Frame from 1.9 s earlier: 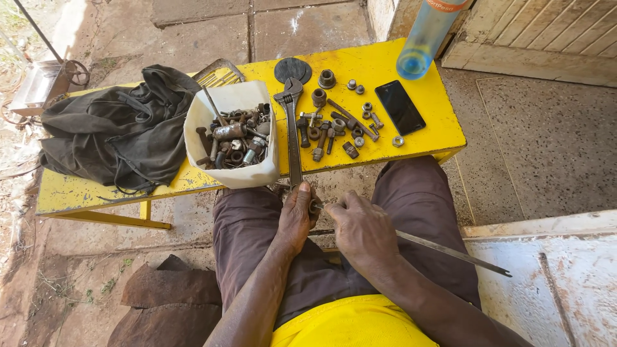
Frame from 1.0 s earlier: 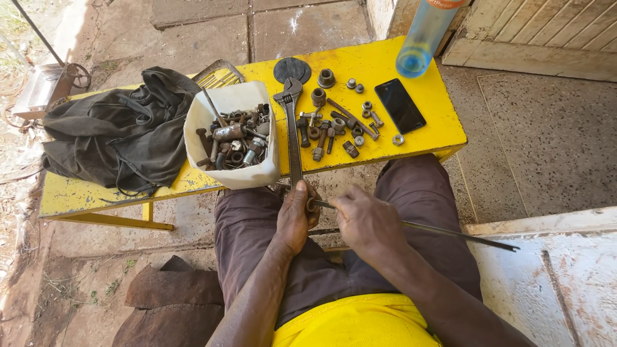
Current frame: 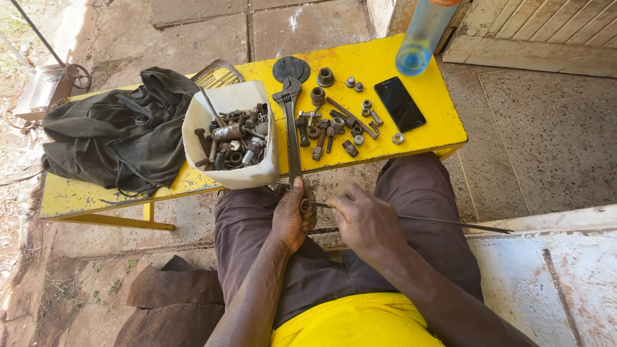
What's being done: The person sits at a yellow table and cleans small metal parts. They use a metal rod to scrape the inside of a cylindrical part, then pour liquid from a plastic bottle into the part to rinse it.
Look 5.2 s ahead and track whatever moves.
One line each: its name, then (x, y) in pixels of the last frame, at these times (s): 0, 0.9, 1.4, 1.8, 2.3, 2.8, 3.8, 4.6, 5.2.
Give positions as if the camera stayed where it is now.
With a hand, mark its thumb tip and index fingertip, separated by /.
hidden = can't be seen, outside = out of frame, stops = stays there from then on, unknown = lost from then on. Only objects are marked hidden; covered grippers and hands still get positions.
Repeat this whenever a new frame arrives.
thin flat metal rod: (411, 218) (393, 196) (380, 195) (379, 216) (411, 219) (413, 244) (402, 247) (400, 222) (411, 226)
right hand: (333, 208)/(329, 206) (312, 206)/(324, 204) (319, 209)/(333, 217) (339, 197)/(336, 195) (325, 211)/(325, 203) (315, 214)/(321, 221) (324, 215)/(322, 209) (321, 211)/(319, 216) (325, 213)/(324, 219)

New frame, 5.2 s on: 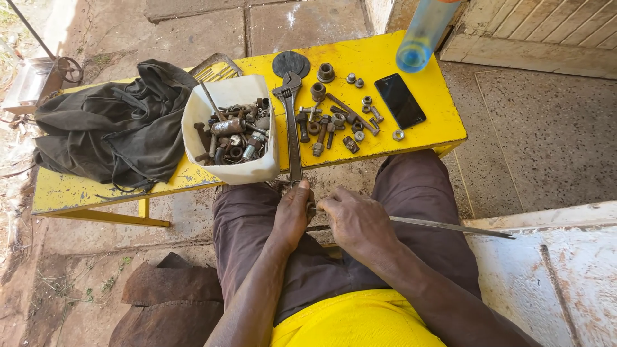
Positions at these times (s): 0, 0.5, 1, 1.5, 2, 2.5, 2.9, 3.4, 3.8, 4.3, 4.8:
thin flat metal rod: (413, 222) (431, 214) (441, 224) (446, 221) (450, 152) (447, 129) (450, 138) (448, 138) stops
rusty cylindrical metal part: (310, 207) (307, 189) (306, 194) (306, 199) (306, 205) (306, 224) (306, 219) (308, 233) (323, 211) (323, 207) (317, 206)
clear blue plastic bottle with orange label: (429, 21) (429, 21) (429, 21) (429, 21) (429, 21) (429, 21) (429, 21) (429, 21) (429, 21) outside (467, 61)
left hand: (304, 181)/(314, 202) (321, 183)/(309, 176) (336, 168)/(326, 159) (350, 164)/(346, 159) (289, 185)/(311, 199) (286, 209)/(311, 212) (288, 205)/(308, 209) (292, 216)/(311, 219) (308, 195)/(326, 201) (315, 197)/(327, 191) (297, 191)/(329, 206)
right hand: (327, 209)/(325, 215) (360, 187)/(355, 181) (379, 187)/(375, 181) (383, 188)/(381, 184) (430, 123)/(428, 115) (436, 95)/(430, 91) (449, 92)/(447, 88) (389, 103)/(413, 87) (388, 104)/(412, 86) (417, 13)/outside (450, 77)/(454, 67)

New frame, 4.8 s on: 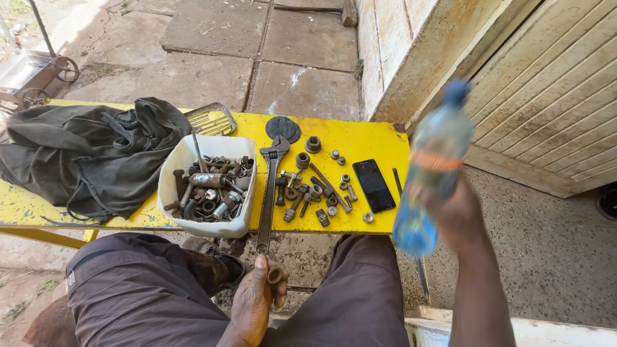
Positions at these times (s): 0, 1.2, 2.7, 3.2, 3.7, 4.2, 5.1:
rusty cylindrical metal part: (276, 277) (240, 265) (243, 255) (287, 271) stops
clear blue plastic bottle with orange label: (434, 169) (323, 315) (332, 312) (355, 298) (361, 291) stops
blue bottle cap: (456, 92) (255, 299) (236, 302) (272, 315) (264, 315) stops
left hand: (259, 258)/(287, 278) (208, 252)/(252, 262) (220, 236)/(251, 257) (276, 260)/(289, 271) (274, 258)/(294, 268) (275, 258)/(296, 264) (277, 257)/(299, 265)
right hand: (416, 186)/(421, 176) outside/(317, 289) outside/(331, 287) (366, 340)/(361, 275) (376, 337)/(372, 266) (382, 334)/(372, 265) (383, 329)/(375, 261)

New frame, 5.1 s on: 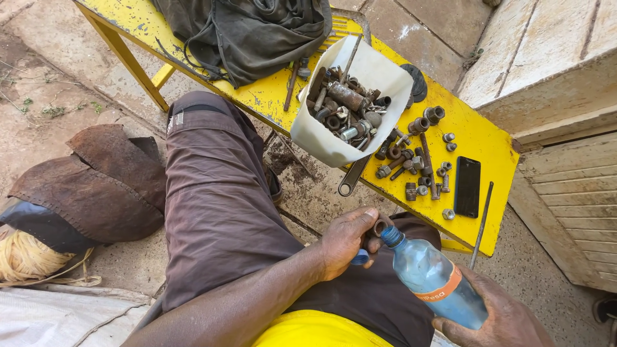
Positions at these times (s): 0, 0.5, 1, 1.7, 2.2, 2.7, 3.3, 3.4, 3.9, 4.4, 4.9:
rusty cylindrical metal part: (381, 227) (380, 228) (381, 227) (371, 227) (369, 211) (382, 213) (387, 227) stops
clear blue plastic bottle with orange label: (436, 280) (437, 280) (433, 278) outside (525, 249) (372, 299) (380, 318) stops
blue bottle cap: (360, 257) (360, 258) (361, 258) (351, 256) (351, 242) (364, 239) (364, 249) (364, 249) (418, 284) (434, 342) outside
left hand: (375, 209)/(391, 227) (376, 210)/(391, 228) (376, 209)/(393, 229) (366, 209)/(381, 226) (364, 195)/(379, 208) (376, 202)/(394, 212) (385, 212)/(397, 225) (385, 212)/(398, 227) (381, 209)/(395, 226) (385, 211)/(398, 230) (384, 211)/(399, 231)
right hand: (438, 322)/(453, 261) (436, 322)/(450, 261) (432, 322)/(446, 262) (536, 183)/(573, 156) (464, 262)/(496, 231) (360, 320)/(374, 263) (367, 269)/(381, 242) (363, 265)/(374, 237) (412, 287)/(418, 274) outside outside

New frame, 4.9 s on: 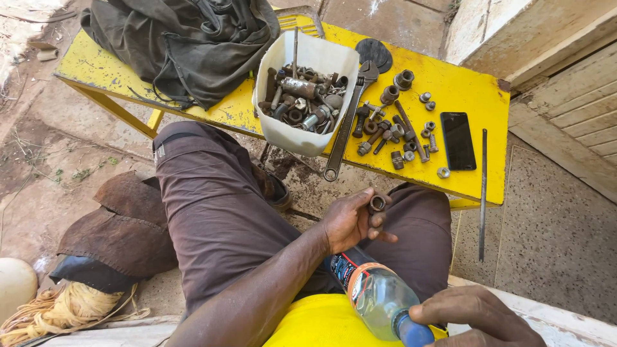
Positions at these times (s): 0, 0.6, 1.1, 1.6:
rusty cylindrical metal part: (377, 203) (378, 204) (378, 206) (368, 192)
clear blue plastic bottle with orange label: (373, 291) (373, 291) (377, 287) (394, 268)
blue bottle cap: (415, 334) (418, 330) (422, 328) (451, 288)
left hand: (371, 188)/(389, 203) (372, 188)/(389, 203) (373, 190)/(388, 205) (361, 177)/(382, 190)
right hand: outside outside/(411, 314) (408, 322)/(414, 316) (395, 301)/(413, 248)

